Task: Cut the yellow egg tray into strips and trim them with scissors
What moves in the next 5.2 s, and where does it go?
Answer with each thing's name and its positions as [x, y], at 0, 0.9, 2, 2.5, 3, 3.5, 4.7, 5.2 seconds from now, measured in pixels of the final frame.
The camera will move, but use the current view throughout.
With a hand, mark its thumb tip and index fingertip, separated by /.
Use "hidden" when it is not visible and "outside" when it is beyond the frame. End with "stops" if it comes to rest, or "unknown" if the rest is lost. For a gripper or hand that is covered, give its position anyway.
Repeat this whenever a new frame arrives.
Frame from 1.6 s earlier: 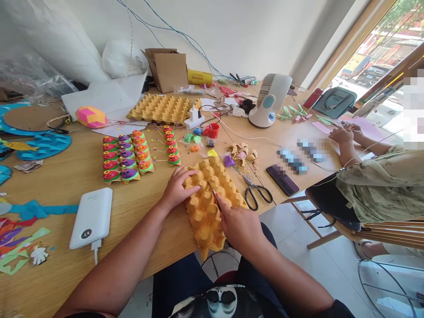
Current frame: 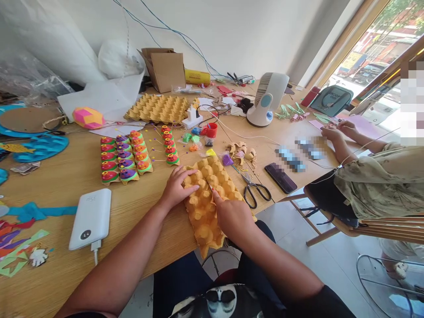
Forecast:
small knife with a dark handle: [213, 192] [224, 210] [220, 206] [220, 205] [221, 209] [226, 209] [221, 206] [221, 206]
right hand: [225, 209]/[214, 190] [234, 227]/[224, 206] [236, 229]/[223, 205] [237, 231]/[223, 206] [240, 235]/[224, 208] [237, 227]/[227, 205] [240, 231]/[223, 205] [241, 231]/[223, 205]

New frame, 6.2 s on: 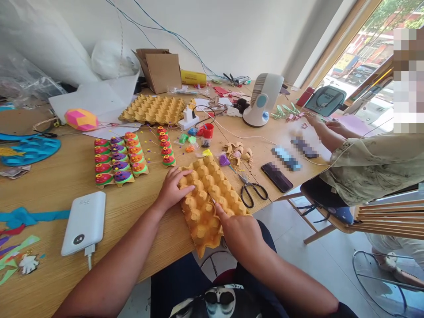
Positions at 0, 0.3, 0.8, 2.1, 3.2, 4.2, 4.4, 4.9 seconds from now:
small knife with a dark handle: [215, 203] [218, 207] [218, 208] [216, 204] [215, 203] [221, 212] [223, 218] [224, 218]
right hand: [234, 227]/[217, 204] [239, 232]/[220, 206] [236, 235]/[220, 209] [228, 226]/[219, 205] [229, 227]/[218, 203] [235, 233]/[224, 209] [240, 244]/[228, 219] [239, 244]/[227, 218]

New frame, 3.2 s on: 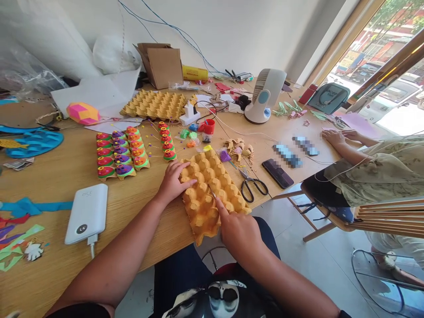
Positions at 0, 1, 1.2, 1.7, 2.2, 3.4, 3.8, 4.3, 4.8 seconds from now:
small knife with a dark handle: [215, 197] [221, 206] [223, 212] [224, 213] [221, 209] [223, 212] [224, 214] [223, 211] [222, 211]
right hand: [229, 220]/[218, 198] [235, 227]/[224, 204] [239, 238]/[227, 213] [238, 238]/[227, 213] [236, 234]/[225, 210] [239, 240]/[226, 214] stops

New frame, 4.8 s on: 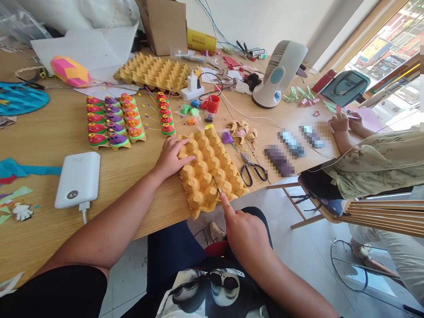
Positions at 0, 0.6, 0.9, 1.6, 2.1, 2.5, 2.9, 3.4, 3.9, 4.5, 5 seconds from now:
small knife with a dark handle: [220, 192] [222, 192] [218, 187] [218, 186] [217, 186] [217, 185] [232, 197] [227, 205] [225, 202] [226, 204] [227, 207]
right hand: [236, 220]/[223, 196] [232, 217]/[224, 193] [227, 210]/[222, 189] [227, 210]/[221, 188] [228, 212]/[220, 188] [227, 210]/[220, 188] [245, 226]/[235, 200] [237, 234]/[229, 207] [237, 232]/[229, 204] [238, 234]/[228, 208] [238, 236]/[228, 212]

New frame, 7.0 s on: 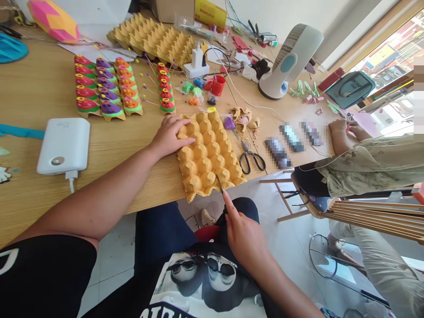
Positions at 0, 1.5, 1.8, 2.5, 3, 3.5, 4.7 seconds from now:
right hand: [231, 220]/[223, 193] [227, 215]/[223, 190] [226, 217]/[223, 192] [224, 207]/[222, 185] [224, 206]/[222, 184] [223, 206]/[222, 185] [226, 211]/[222, 187]

